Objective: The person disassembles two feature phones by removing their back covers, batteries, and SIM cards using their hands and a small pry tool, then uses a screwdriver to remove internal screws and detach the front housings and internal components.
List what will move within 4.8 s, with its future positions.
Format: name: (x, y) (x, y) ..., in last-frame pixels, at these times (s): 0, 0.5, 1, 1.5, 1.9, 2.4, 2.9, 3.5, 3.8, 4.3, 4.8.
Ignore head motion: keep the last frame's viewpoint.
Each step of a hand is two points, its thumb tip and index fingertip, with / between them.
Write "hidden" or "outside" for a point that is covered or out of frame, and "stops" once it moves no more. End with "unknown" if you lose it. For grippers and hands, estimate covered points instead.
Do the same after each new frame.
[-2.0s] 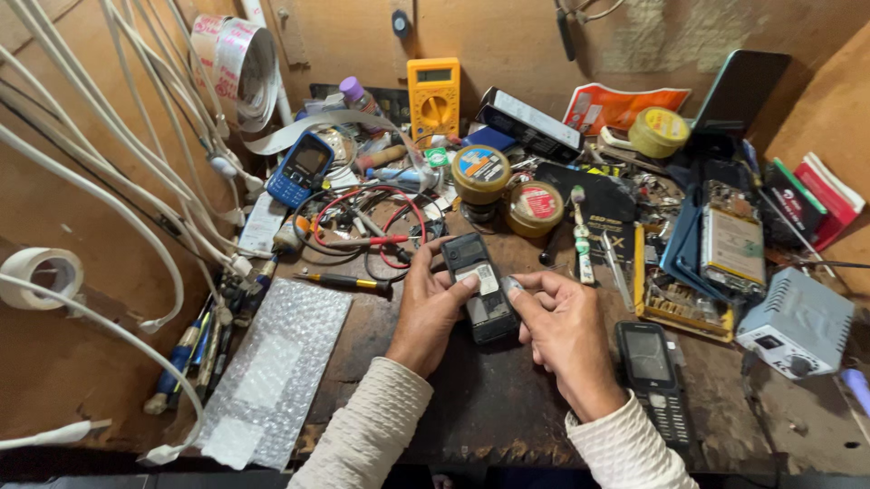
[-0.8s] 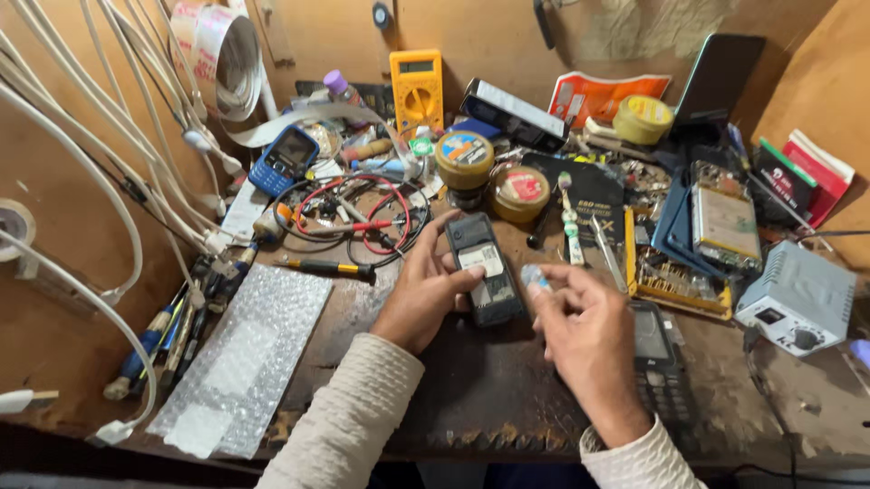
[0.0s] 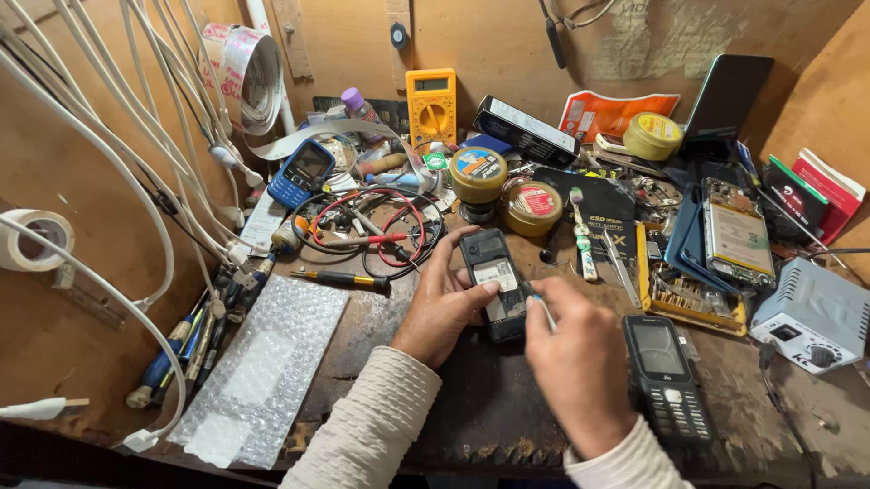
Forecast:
small feature phone body with circuit board and screen: (495, 284) (497, 283) (483, 286) (518, 277) (494, 284) (487, 297) (495, 293) (492, 287) (492, 296) stops
thin metal pry tool: (546, 314) (548, 325) (568, 313) (590, 288) (559, 305) (541, 280) (546, 292) (543, 296) (542, 298) (531, 271) (521, 268)
left hand: (495, 287)/(478, 232) (492, 285)/(475, 232) (491, 286)/(495, 244) (471, 246)/(492, 248) (441, 236)/(477, 243) (432, 240)/(465, 241) (445, 227)/(478, 237) (432, 226)/(470, 234) (433, 225)/(473, 235) (425, 228)/(468, 237) (435, 229)/(476, 235)
right hand: (532, 299)/(535, 285) (537, 299)/(532, 294) (555, 287)/(553, 292) (566, 266)/(573, 277) (530, 294)/(529, 320) (540, 282)/(538, 283) (518, 283)/(519, 269) (515, 273)/(516, 262) (521, 276)/(517, 282) (522, 271)/(520, 264) (494, 264)/(493, 244)

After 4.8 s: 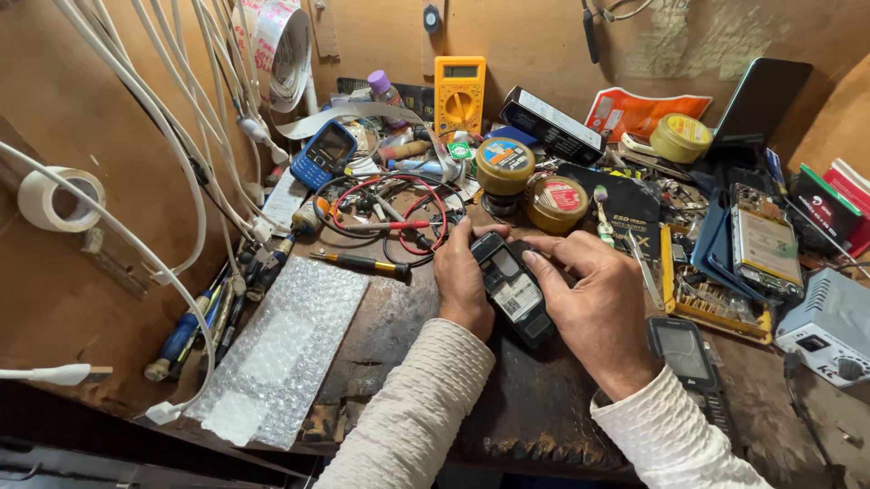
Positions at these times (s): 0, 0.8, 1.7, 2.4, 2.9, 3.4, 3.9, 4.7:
small feature phone body with circuit board and screen: (513, 289) (515, 291) (508, 279) (506, 286) (506, 276) (500, 281) stops
black rear phone housing: hidden hidden hidden hidden (509, 274) (560, 246) (576, 248) (600, 226)
thin metal pry tool: (555, 264) (547, 276) (567, 285) (569, 308) (547, 288) (596, 269) (614, 264) (577, 270)
left hand: (461, 219)/(502, 228) (456, 218)/(503, 228) (452, 211)/(488, 222) (450, 211)/(493, 223) (445, 204)/(484, 219) (421, 209)/(467, 218) stops
right hand: (526, 257)/(526, 237) (530, 253)/(519, 250) (551, 282)/(551, 267) (552, 289)/(545, 291) (493, 310)/(542, 260) (553, 272)/(561, 255) (564, 264)/(579, 281) (526, 278)/(539, 277)

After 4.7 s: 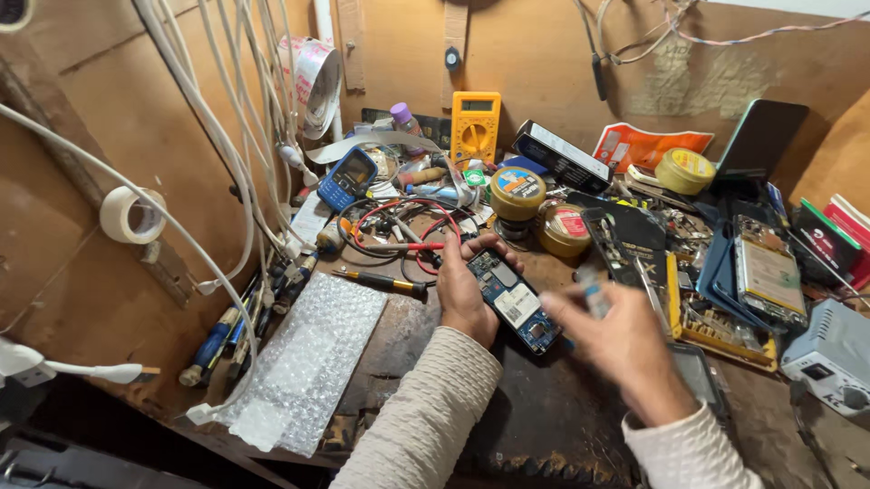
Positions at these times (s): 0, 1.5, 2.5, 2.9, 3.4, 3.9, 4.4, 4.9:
small feature phone body with circuit board and screen: (515, 302) (506, 264) (494, 273) (496, 266) (486, 266) (440, 252) stops
black front phone housing with keypad: hidden (507, 264) (558, 275) (557, 280) (553, 280) (543, 282) (533, 281) (521, 283)
thin metal pry tool: (594, 295) (584, 307) (610, 309) (609, 312) (608, 311) (598, 306) (588, 305) (576, 301)
left hand: (445, 235)/(489, 240) (483, 247)/(516, 256) (475, 258)/(503, 249) (474, 250)/(505, 246) (476, 261)/(483, 264) (433, 251)/(420, 250) (436, 262)/(425, 256) (428, 261)/(425, 255)
right hand: (545, 301)/(557, 300) (529, 307)/(545, 295) (576, 303)/(572, 306) (575, 308)/(574, 308) (572, 309)/(566, 312) (564, 309)/(565, 308) (555, 307)/(559, 306) (547, 307)/(546, 306)

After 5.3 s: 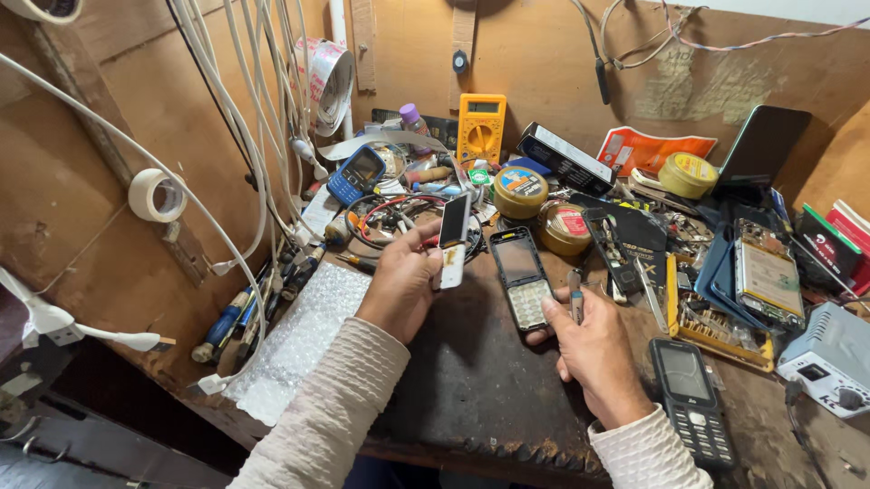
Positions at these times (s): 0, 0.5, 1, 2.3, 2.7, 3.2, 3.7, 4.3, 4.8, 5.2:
small feature phone body with circuit board and screen: (453, 240) (451, 250) (456, 259) (474, 269) (475, 271) (480, 270) (472, 263) (475, 267) (479, 267) (482, 269)
black front phone housing with keypad: (523, 280) (525, 280) (520, 278) (510, 293) stops
thin metal pry tool: (576, 297) (579, 299) (577, 303) (543, 236) (526, 229) (535, 218) (512, 310) (526, 264) (554, 234) (548, 230)
left hand: (442, 255)/(450, 225) (427, 224)/(474, 232) (430, 233)/(477, 236) (479, 290)/(481, 227) (475, 295)/(484, 227) (479, 292)/(485, 230) (481, 287)/(487, 233) (472, 304)/(493, 237) (478, 298)/(493, 230) (481, 296)/(492, 228)
right hand: (547, 300)/(546, 300) (548, 300)/(547, 301) (545, 301)/(546, 303) (514, 236)/(510, 229) (501, 229)/(501, 224) (511, 222)/(511, 229) (490, 303)/(491, 281) (498, 256)/(498, 239) (511, 239)/(513, 236) (505, 234)/(509, 242)

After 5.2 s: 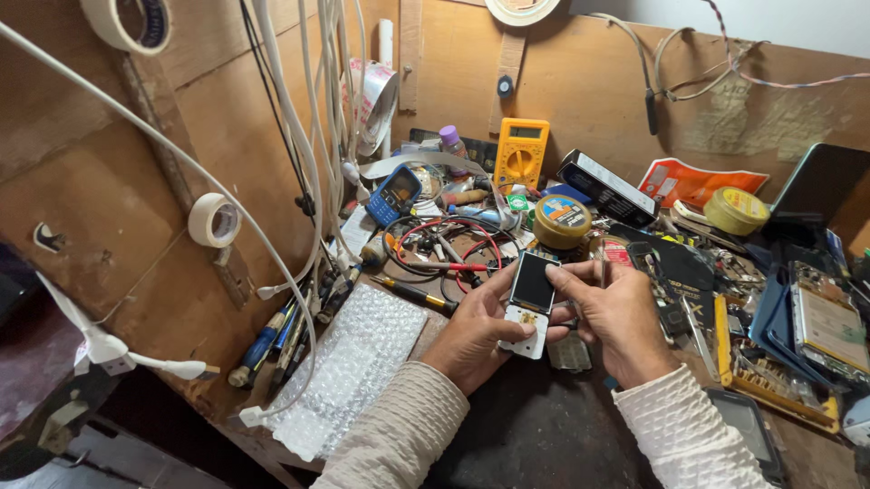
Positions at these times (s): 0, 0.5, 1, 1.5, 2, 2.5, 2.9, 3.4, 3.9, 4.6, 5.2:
small feature phone body with circuit board and screen: (529, 304) (529, 310) (515, 303) (501, 304) (501, 297) stops
black front phone housing with keypad: (568, 344) (568, 344) (568, 344) (568, 344) (568, 344) (569, 327) (577, 317) (573, 312) (562, 309) (544, 297) (544, 297)
larger black feature phone: (752, 448) (752, 448) (752, 448) (752, 448) (752, 448) (752, 448) (752, 448) (752, 448) (752, 448) (769, 485) (690, 359)
thin metal pry tool: (604, 269) (603, 271) (637, 323) (595, 332) (612, 340) (618, 341) (645, 353) (633, 345) (637, 350) (828, 433) (753, 357)
left hand: (532, 337)/(543, 264) (532, 295)/(544, 277) (506, 285)/(498, 271) (491, 281)/(471, 276) (487, 277)/(467, 271) (558, 340)/(536, 322) (565, 344)/(546, 342) (560, 337)/(563, 350) (553, 327)/(553, 332) (583, 349)/(581, 335) (632, 327)/(640, 322)
right hand: (557, 271)/(559, 278) (552, 270)/(553, 277) (590, 323)/(594, 331) (544, 355)/(604, 337) (574, 349)/(603, 343) (580, 352)/(602, 361) (596, 351)/(601, 358) (597, 348)/(602, 360) (594, 343)/(593, 349) (718, 433)/(798, 451) (692, 356)/(686, 371)

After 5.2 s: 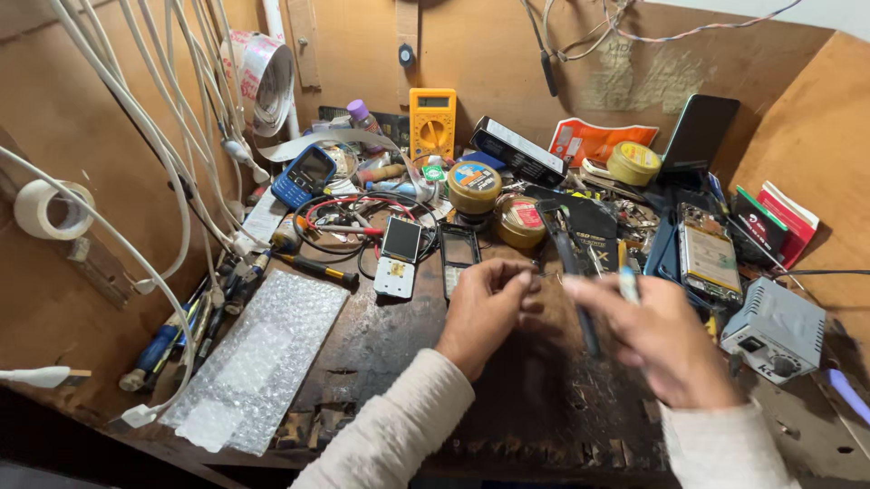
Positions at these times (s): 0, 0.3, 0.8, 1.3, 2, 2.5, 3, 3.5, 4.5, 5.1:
larger black feature phone: (578, 292) (539, 283) (521, 276) (519, 287) (523, 285) (523, 294) (523, 293) (531, 288) (537, 292) (538, 293)
thin metal pry tool: (628, 283) (587, 269) (573, 312) (559, 288) (566, 297) (572, 314) (557, 281) (584, 312) (601, 332) (603, 332)
left hand: (530, 272)/(539, 267) (523, 276)/(522, 260) (510, 281)/(514, 251) (512, 289)/(505, 265) (522, 293)/(511, 252) (517, 296)/(516, 257) (516, 293)/(516, 262) (521, 289)/(522, 264) (525, 275)/(527, 236) (524, 277)/(518, 231)
right hand: (579, 289)/(579, 305) (558, 266)/(557, 287) (572, 290)/(561, 292) (557, 281)/(561, 281) (552, 278)/(555, 268) (557, 282)/(554, 282) (557, 283)/(558, 280) (559, 316)/(561, 319) (561, 331)/(567, 336) (562, 329)/(570, 335)

